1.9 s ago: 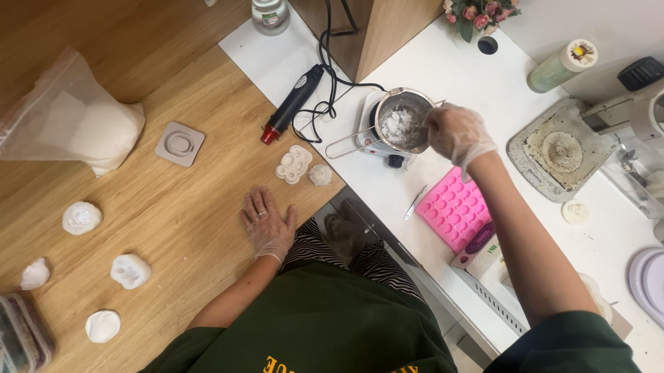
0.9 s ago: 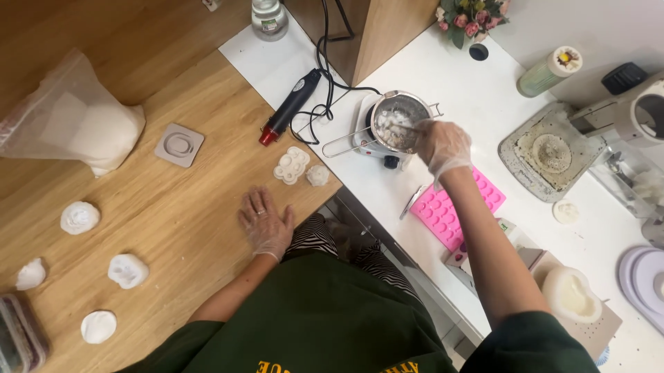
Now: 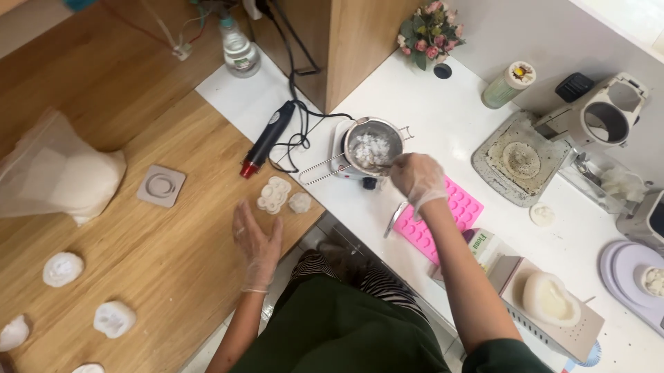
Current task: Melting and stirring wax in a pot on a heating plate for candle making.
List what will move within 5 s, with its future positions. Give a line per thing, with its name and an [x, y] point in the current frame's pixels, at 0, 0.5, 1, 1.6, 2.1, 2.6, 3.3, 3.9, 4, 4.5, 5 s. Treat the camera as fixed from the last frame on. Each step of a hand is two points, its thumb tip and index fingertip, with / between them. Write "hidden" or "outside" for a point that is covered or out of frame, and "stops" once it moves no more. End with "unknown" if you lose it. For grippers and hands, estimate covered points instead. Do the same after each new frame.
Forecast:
thin metal stirring spoon: [386, 166] [388, 155] [389, 159] [389, 159] [380, 158] [387, 152] [388, 157] [387, 159] [388, 157] [396, 159] [405, 163]
left hand: [281, 218]/[242, 200] [338, 170]/[332, 139] [329, 177]/[324, 155] [336, 176]/[333, 154] [335, 177]/[332, 157] [334, 175]/[331, 155] [333, 174]/[329, 155] [340, 172]/[328, 136] [350, 160]/[343, 142] [381, 148]/[378, 143] [373, 143]/[374, 139]
right hand: [401, 167]/[396, 166] [396, 166]/[394, 174] [402, 158]/[400, 166] [399, 158]/[394, 164] [394, 160]/[390, 162] [397, 159]/[393, 156] [403, 171]/[406, 166] [402, 173]/[403, 174] [404, 172]/[403, 174] [408, 173]/[410, 172] [419, 179]/[420, 179]

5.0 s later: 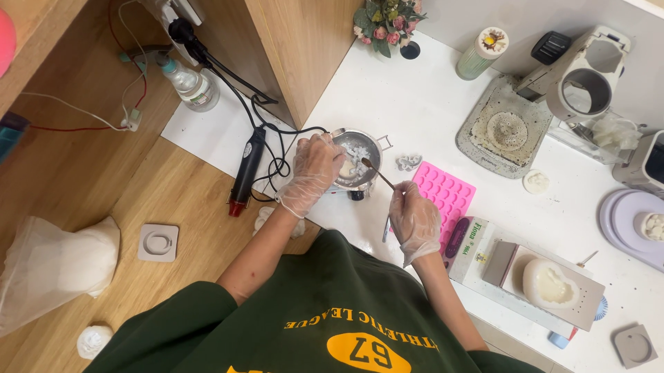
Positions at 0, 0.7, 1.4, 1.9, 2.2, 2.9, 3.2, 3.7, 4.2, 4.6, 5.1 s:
thin metal stirring spoon: [381, 176] [375, 158] [366, 148] [366, 150] [361, 149] [363, 144] [369, 158] [360, 186] [366, 174] [358, 158] [351, 163]
left hand: [343, 159]/[344, 153] [318, 180]/[307, 160] [304, 190]/[303, 167] [301, 188]/[304, 167] [301, 187]/[304, 166] [301, 192]/[300, 169] [306, 196]/[304, 173] stops
right hand: [398, 192]/[400, 190] [386, 166]/[390, 165] [379, 150]/[382, 149] [376, 149]/[371, 147] [369, 147]/[367, 146] [379, 145]/[382, 142] [386, 161]/[381, 157] [374, 184]/[369, 186] [380, 171]/[380, 170] [371, 162]/[369, 159] [361, 170]/[368, 172]

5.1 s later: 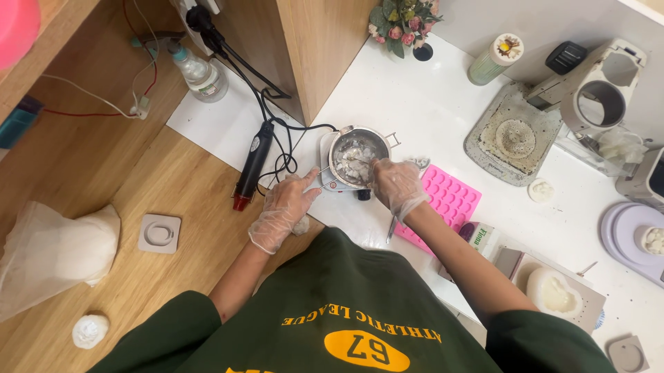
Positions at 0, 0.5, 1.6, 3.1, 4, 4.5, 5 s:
thin metal stirring spoon: [364, 162] [379, 152] [379, 156] [370, 169] [369, 172] [372, 178] [384, 161]
right hand: [374, 169]/[381, 171] [388, 155]/[387, 153] [394, 160]/[393, 159] [386, 181]/[387, 174] [380, 175]/[384, 177] [387, 185]/[387, 181] [401, 170]/[401, 169]

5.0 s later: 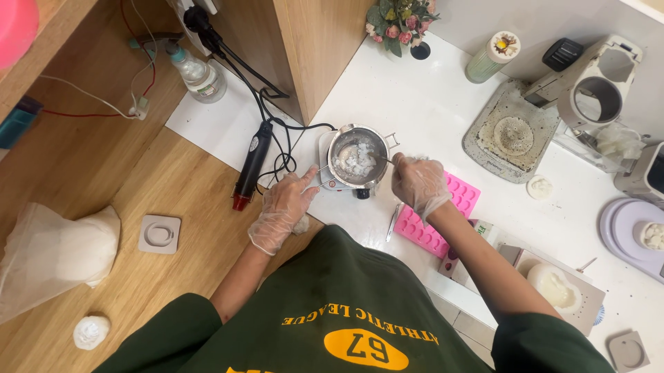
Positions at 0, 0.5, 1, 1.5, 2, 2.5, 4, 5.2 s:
thin metal stirring spoon: [383, 159] [376, 170] [374, 176] [371, 168] [375, 174] [373, 175] [370, 156] [376, 143]
right hand: [400, 167]/[400, 166] [390, 177]/[390, 176] [385, 181]/[385, 176] [385, 172]/[388, 171] [385, 177]/[388, 177] [386, 178]/[388, 176] [375, 158]/[374, 154] [381, 148]/[388, 149]

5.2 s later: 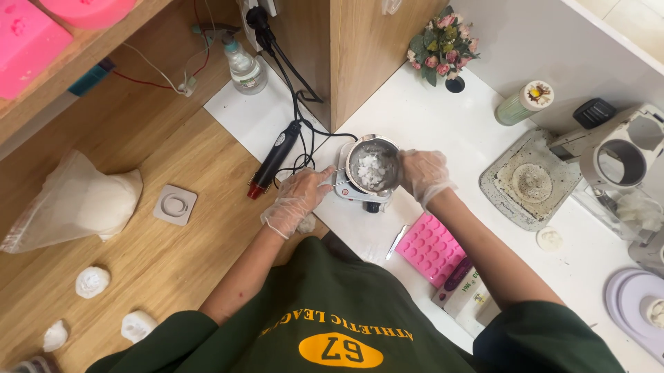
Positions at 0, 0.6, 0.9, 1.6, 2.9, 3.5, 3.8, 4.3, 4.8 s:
thin metal stirring spoon: [393, 157] [392, 173] [385, 168] [395, 173] [380, 176] [385, 174] [391, 176] [391, 171] [385, 174]
right hand: [398, 163]/[404, 165] [391, 176]/[410, 182] [386, 177]/[396, 170] [394, 170]/[409, 180] [392, 178]/[394, 180] [403, 179]/[402, 177] [411, 179]/[410, 178] [410, 171]/[406, 171] [403, 178]/[402, 178]

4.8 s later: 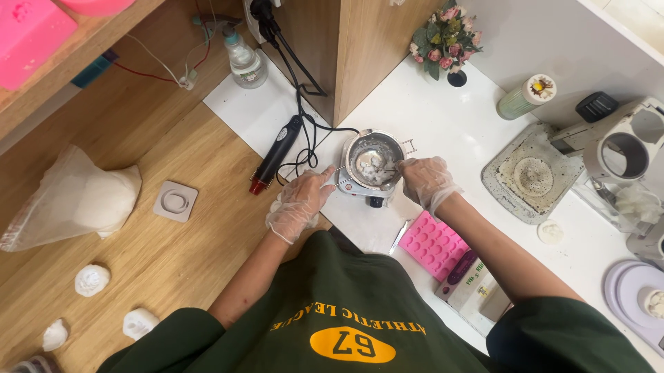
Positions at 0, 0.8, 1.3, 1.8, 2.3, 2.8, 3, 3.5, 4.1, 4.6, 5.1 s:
thin metal stirring spoon: [391, 169] [394, 170] [395, 173] [396, 154] [394, 148] [387, 163] [385, 161] [382, 162] [392, 149] [395, 146] [389, 148]
right hand: [410, 173]/[407, 172] [414, 173]/[406, 165] [417, 180]/[403, 170] [404, 155]/[414, 161] [415, 161]/[414, 162] [392, 176]/[396, 182] [394, 161]/[394, 162] [392, 167]/[388, 163] [408, 153]/[404, 153] [410, 151]/[405, 149] [398, 150]/[398, 152]

